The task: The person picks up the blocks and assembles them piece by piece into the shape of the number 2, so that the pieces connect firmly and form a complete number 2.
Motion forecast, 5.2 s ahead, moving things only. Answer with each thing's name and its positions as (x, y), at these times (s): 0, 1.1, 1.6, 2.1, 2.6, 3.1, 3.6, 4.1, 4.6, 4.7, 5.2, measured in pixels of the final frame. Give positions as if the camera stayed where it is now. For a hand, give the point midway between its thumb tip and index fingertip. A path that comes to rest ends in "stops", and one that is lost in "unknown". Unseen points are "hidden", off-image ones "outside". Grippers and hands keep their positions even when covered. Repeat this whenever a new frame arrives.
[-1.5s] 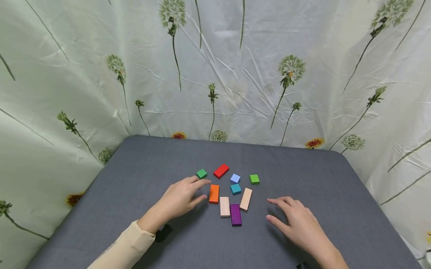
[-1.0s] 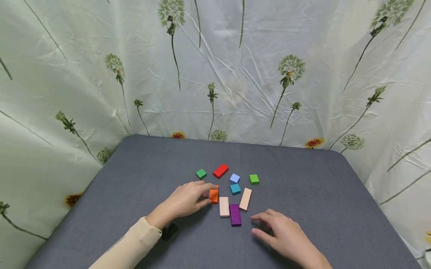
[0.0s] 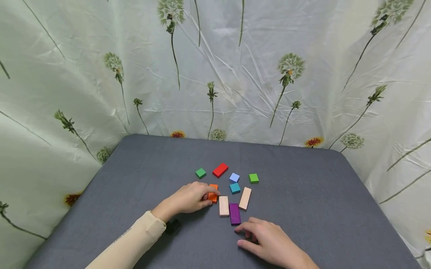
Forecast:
short pale wooden block: (224, 206) (224, 208) (224, 212) (224, 213) (223, 214) (223, 216) (223, 217) stops
long pale wooden block: (245, 198) (245, 198) (245, 198) (245, 198) (245, 199) (245, 199) (247, 201) (249, 206) (251, 209) (252, 210) (255, 214)
left hand: (214, 202) (216, 206) (214, 210) (217, 211) (216, 212) (215, 214) (215, 216) (213, 218) stops
right hand: (234, 242) (234, 237) (243, 222) (248, 199) (246, 198) (246, 197) (249, 198) (254, 203) (258, 210) (258, 212) (261, 218)

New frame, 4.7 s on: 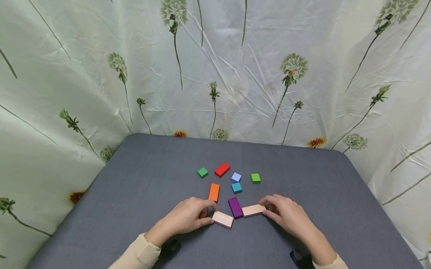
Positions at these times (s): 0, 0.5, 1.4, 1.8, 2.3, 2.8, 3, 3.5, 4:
long pale wooden block: (254, 210) (256, 214) (259, 221) (258, 222) (257, 223) (253, 225) (251, 227) stops
left hand: (214, 220) (214, 220) (214, 222) (215, 223) (216, 223) (217, 225) stops
right hand: (260, 212) (263, 218) (265, 226) (265, 227) (263, 229) (260, 231) (258, 233) stops

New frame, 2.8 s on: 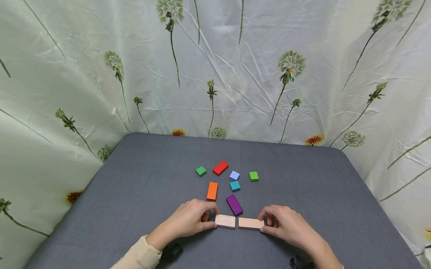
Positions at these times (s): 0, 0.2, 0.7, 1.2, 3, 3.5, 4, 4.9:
long pale wooden block: (251, 223) (249, 225) (249, 226) (248, 227) (245, 231) stops
right hand: (258, 229) (256, 230) (255, 231) (254, 233) (251, 237) (251, 237) (252, 237) (247, 217)

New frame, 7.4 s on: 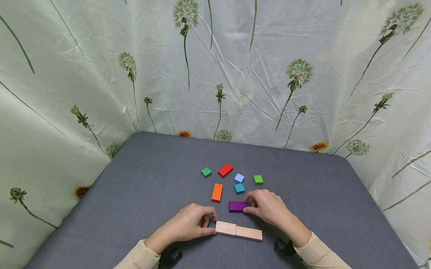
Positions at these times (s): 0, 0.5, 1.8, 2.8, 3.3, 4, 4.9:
purple rectangular block: (238, 206) (237, 206) (231, 209) (224, 211) stops
right hand: (243, 210) (244, 209) (238, 208) (230, 209) (228, 209) (227, 209) (230, 199)

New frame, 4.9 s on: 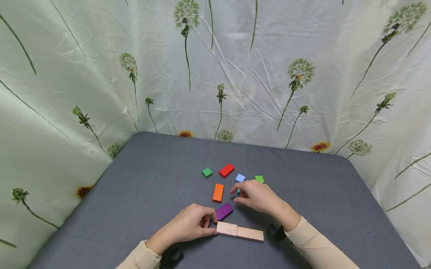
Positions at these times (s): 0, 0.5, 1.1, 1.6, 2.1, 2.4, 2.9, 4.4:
orange rectangular block: (218, 193) (218, 193) (218, 193) (218, 193) (218, 193) (218, 194) (220, 194) (236, 194)
right hand: (231, 200) (227, 191) (221, 190) (219, 191) (218, 191) (217, 192) (220, 193) (237, 193)

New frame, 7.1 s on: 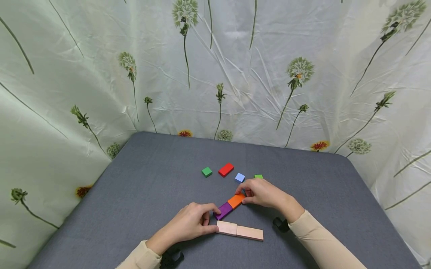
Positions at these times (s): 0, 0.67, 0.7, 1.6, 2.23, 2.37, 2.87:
right hand: (237, 200) (238, 200) (238, 200) (244, 189) stops

